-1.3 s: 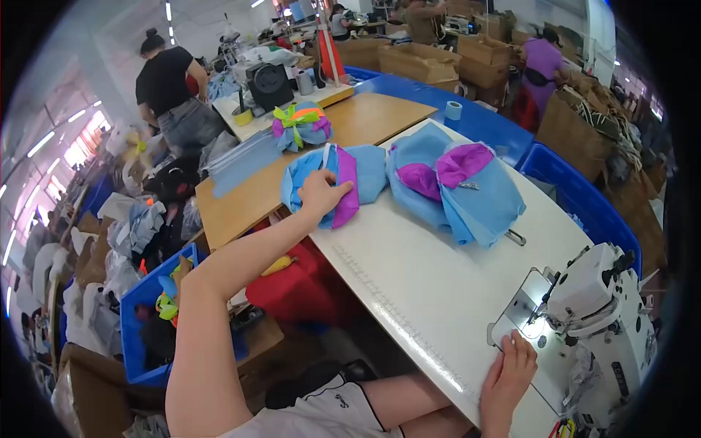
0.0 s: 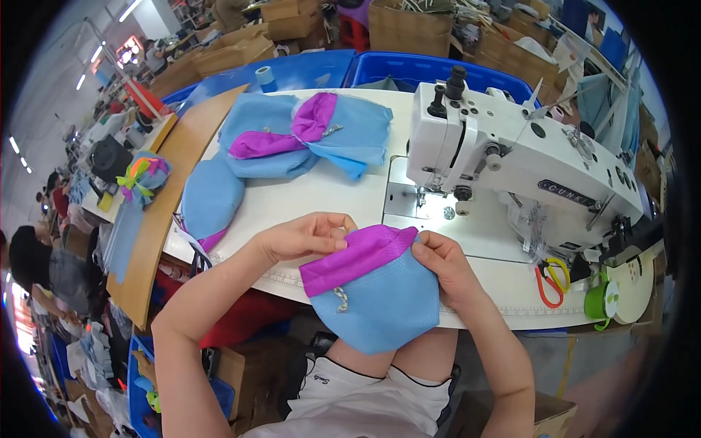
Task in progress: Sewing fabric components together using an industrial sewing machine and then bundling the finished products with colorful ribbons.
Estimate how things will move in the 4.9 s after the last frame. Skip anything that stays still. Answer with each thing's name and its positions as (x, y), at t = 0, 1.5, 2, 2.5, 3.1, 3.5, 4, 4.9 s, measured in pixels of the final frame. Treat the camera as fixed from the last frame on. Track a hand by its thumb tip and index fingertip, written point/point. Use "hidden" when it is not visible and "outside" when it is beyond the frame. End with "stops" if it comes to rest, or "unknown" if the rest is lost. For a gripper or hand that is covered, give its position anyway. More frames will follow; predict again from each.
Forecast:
blue mesh pouch with purple trim: (375, 285) (356, 284) (340, 247) (345, 246) (347, 240) (355, 224) (358, 221) (359, 216)
left hand: (348, 238)/(356, 242) (398, 235)/(393, 240) (397, 231)/(392, 218) (402, 219)/(394, 205) (390, 229)/(405, 216) (399, 213)/(411, 207) stops
right hand: (413, 244)/(406, 251) (401, 249)/(404, 251) (401, 273)/(392, 245) (408, 265)/(407, 255) (410, 264)/(410, 247) (413, 255)/(416, 234) (413, 258)/(417, 229) (411, 256)/(416, 225)

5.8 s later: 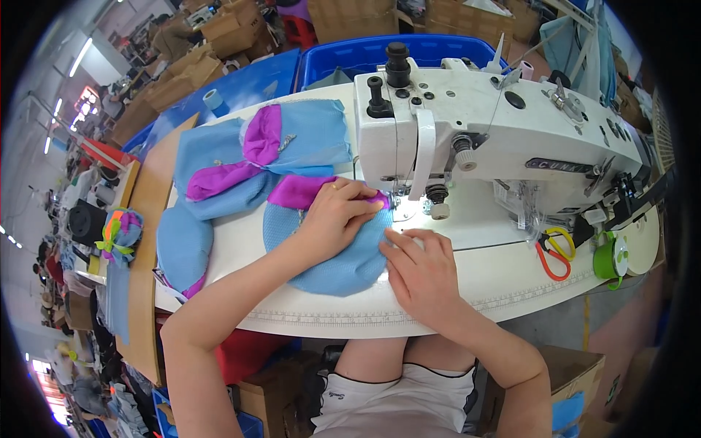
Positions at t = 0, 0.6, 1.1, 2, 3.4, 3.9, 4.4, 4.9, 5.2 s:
blue mesh pouch with purple trim: (326, 235) (315, 277) (342, 324) (338, 323) (331, 296) (319, 274) (319, 271) (317, 252) (324, 231)
left hand: (370, 215)/(379, 207) (305, 230)/(293, 206) (358, 295)/(363, 275) (368, 264)/(366, 256) (364, 244)/(363, 238) (369, 233)/(365, 221) (379, 264)/(385, 243) (378, 262)/(389, 228) (381, 247)/(391, 213)
right hand: (395, 267)/(391, 243) (369, 302)/(365, 280) (383, 286)/(376, 281) (379, 278)/(383, 283) (389, 283)/(376, 252) (395, 274)/(390, 258) (401, 272)/(397, 257) (402, 266)/(398, 248) (415, 250)/(404, 232)

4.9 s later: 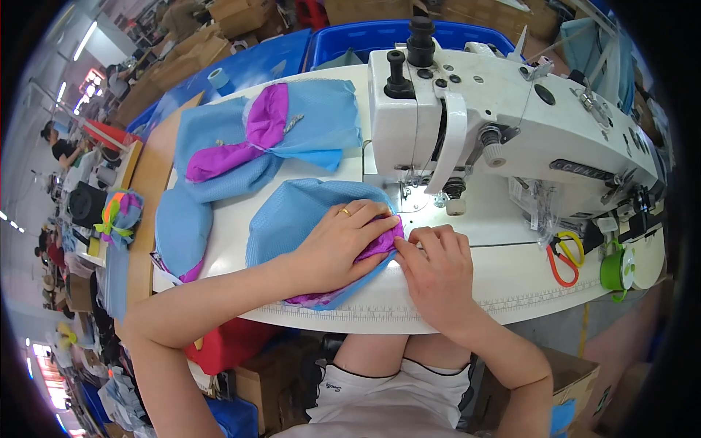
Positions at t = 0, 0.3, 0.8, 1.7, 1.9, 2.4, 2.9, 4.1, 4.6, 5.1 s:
blue mesh pouch with purple trim: (320, 241) (328, 218) (328, 211) (326, 193) (326, 195) (309, 216) (342, 253) (254, 109) stops
blue mesh pouch with purple trim: hidden hidden hidden hidden hidden hidden hidden (116, 211) (295, 294) (365, 286)
left hand: (383, 255)/(397, 220) (387, 238)/(399, 204) (387, 233)/(397, 197) (380, 221)/(396, 188) (380, 223)/(395, 189) (365, 237)/(372, 199) (301, 228)/(303, 212) (101, 227)/(106, 215) (269, 263)/(277, 245) (362, 272)/(369, 229)
right hand: (408, 260)/(406, 241) (422, 244)/(413, 225) (420, 238)/(411, 217) (418, 234)/(409, 208) (418, 235)/(408, 209) (417, 235)/(405, 211) (427, 234)/(417, 210) (425, 229)/(417, 207) (400, 256)/(385, 235) (414, 280)/(384, 237)

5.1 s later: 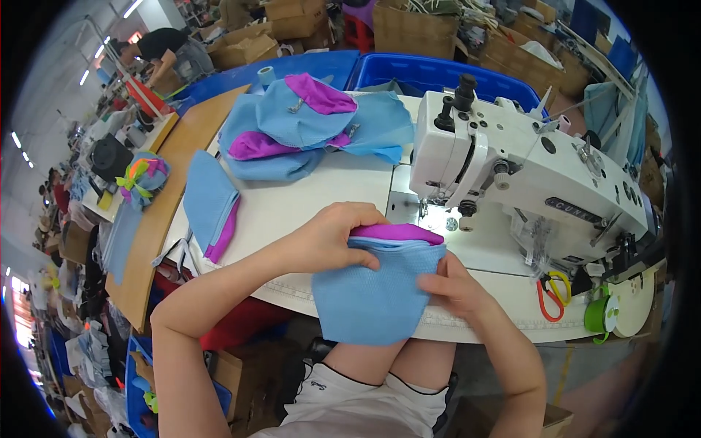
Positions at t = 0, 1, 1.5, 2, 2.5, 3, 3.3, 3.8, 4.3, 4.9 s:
blue mesh pouch with purple trim: (376, 283) (360, 288) (360, 296) (369, 297) (368, 309) (347, 297) (354, 285) (358, 289) (343, 271) (350, 267)
left hand: (376, 269)/(388, 233) (380, 252)/(378, 236) (386, 261)/(388, 240) (370, 275)/(375, 263) (392, 270)/(394, 259) (388, 251)/(368, 258) (389, 234)/(376, 235) (397, 239)/(384, 236) (390, 236)/(382, 224) (397, 233)/(397, 216)
right hand: (421, 281)/(398, 244) (405, 263)/(404, 258) (401, 271)/(404, 264) (411, 281)/(413, 274) (402, 286)/(405, 239) (392, 285)/(393, 269) (390, 280)/(399, 252) (398, 270)/(395, 266) (402, 294)/(403, 289) (412, 271)/(406, 252)

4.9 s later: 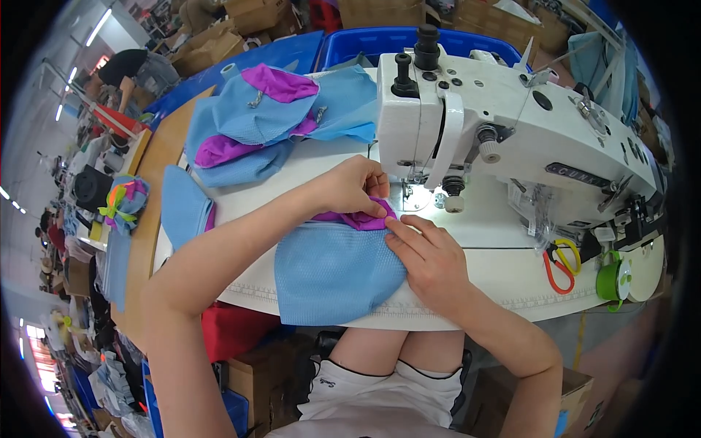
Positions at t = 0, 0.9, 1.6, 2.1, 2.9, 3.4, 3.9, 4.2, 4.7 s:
blue mesh pouch with purple trim: (337, 263) (341, 239) (347, 223) (346, 225) (343, 228) (317, 246) (294, 268) (294, 266) (300, 283)
left hand: (384, 219)/(381, 200) (381, 222)/(395, 202) (393, 205)/(398, 198) (399, 203)/(403, 196) (402, 203)/(404, 198) (383, 246)/(384, 240) (256, 129)/(257, 128) (279, 190)/(266, 204) (323, 243)/(322, 223)
right hand: (404, 259)/(395, 240) (411, 250)/(404, 226) (417, 251)/(407, 215) (422, 250)/(410, 219) (428, 252)/(415, 217) (416, 264)/(396, 243) (396, 277)/(376, 263) (396, 279)/(374, 266) (367, 289)/(352, 281)

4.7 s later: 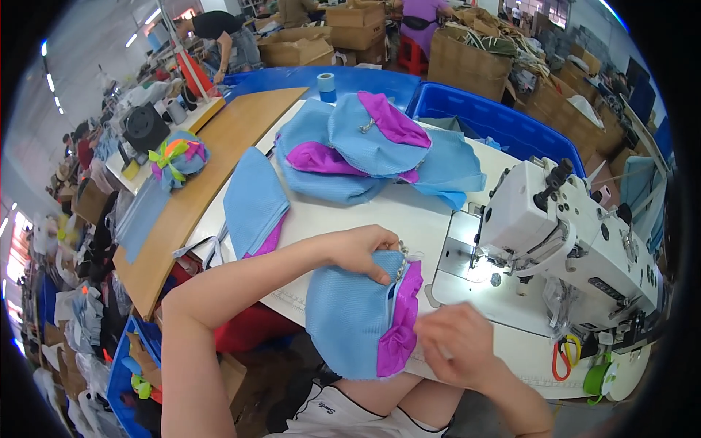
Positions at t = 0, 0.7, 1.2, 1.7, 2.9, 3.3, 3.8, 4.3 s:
blue mesh pouch with purple trim: (379, 135) (385, 137) (395, 137) (362, 134) (336, 146) (323, 146) stops
blue mesh pouch with purple trim: (361, 313) (357, 303) (352, 299) (358, 298) (358, 298) (358, 298) (363, 299) (387, 330)
stack of blue and purple pouches: (322, 162) (322, 162) (322, 162) (322, 162) (319, 178) (322, 172) (311, 165) (311, 165)
left hand: (386, 282)/(389, 264) (391, 282)/(394, 262) (398, 276)/(406, 257) (325, 152)/(313, 157) (284, 147)/(305, 138) (299, 145)/(283, 148) (366, 218)/(361, 188) (386, 330)/(433, 266)
right hand: (426, 336)/(421, 326) (385, 125)/(397, 114) (387, 129)/(399, 121) (384, 111)/(385, 103) (358, 117)/(363, 121) (382, 158)/(383, 132) (399, 314)/(433, 273) (435, 300)/(421, 298)

